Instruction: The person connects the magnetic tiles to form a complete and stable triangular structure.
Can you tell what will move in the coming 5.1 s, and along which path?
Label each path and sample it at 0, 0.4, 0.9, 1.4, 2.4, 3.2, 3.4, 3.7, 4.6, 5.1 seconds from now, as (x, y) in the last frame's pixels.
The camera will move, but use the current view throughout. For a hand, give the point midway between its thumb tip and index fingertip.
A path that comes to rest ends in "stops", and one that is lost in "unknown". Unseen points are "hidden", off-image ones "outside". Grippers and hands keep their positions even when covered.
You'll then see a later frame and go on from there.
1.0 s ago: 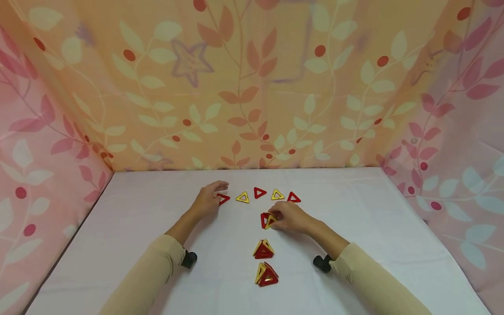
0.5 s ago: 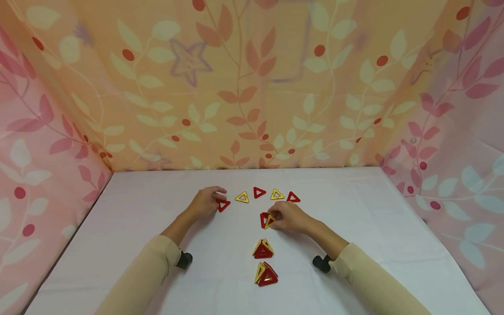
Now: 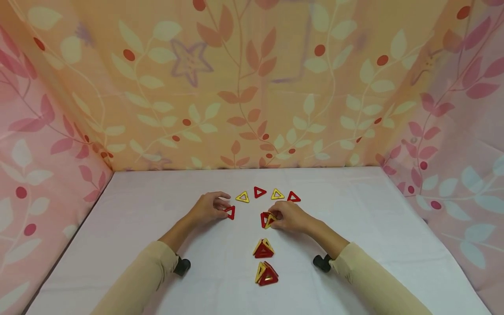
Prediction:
red triangular magnetic tile: (230, 212) (238, 217) (249, 220) (252, 220) (259, 220) (262, 220) (262, 220) (263, 221) hidden hidden
left hand: (227, 208) (237, 213) (247, 217) (251, 217) (257, 213) (265, 209) (265, 209) (266, 210) (263, 219) (257, 225)

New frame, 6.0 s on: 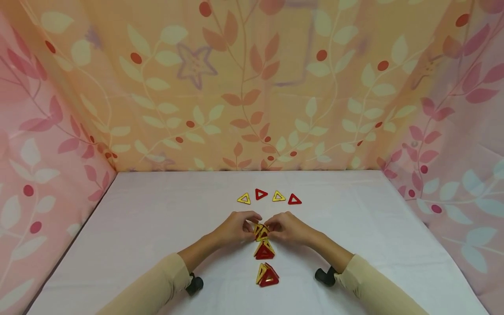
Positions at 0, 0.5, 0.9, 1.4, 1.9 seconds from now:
left hand: (258, 230) (256, 227) (245, 205) (241, 195) unknown
right hand: (264, 234) (265, 233) (271, 209) (265, 192) unknown

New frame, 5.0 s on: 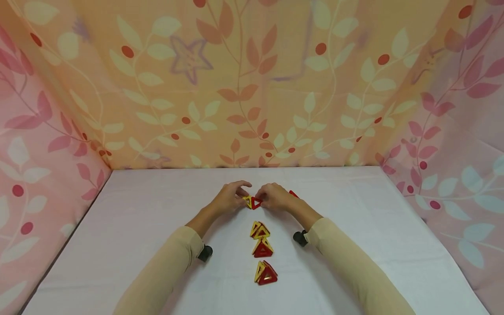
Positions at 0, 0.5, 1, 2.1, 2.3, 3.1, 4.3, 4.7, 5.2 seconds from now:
yellow triangular magnetic tile: hidden hidden hidden (276, 194) (276, 194) (272, 195) (260, 196) stops
right hand: (257, 203) (257, 203) (257, 203) (278, 188) (278, 190) (274, 194) (263, 194) stops

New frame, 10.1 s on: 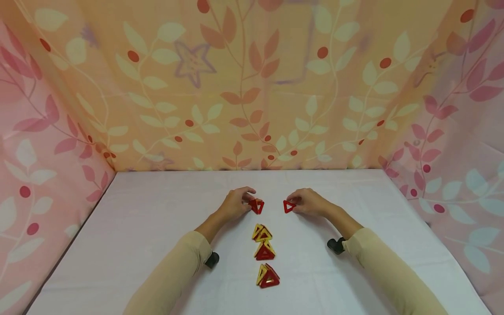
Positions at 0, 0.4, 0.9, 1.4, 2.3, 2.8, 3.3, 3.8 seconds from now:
red triangular magnetic tile: (288, 206) (281, 207) (270, 208) (266, 208) (265, 207) (264, 206) (260, 207) hidden
right hand: (289, 207) (282, 208) (271, 210) (269, 209) (268, 207) (267, 205) (261, 205) unknown

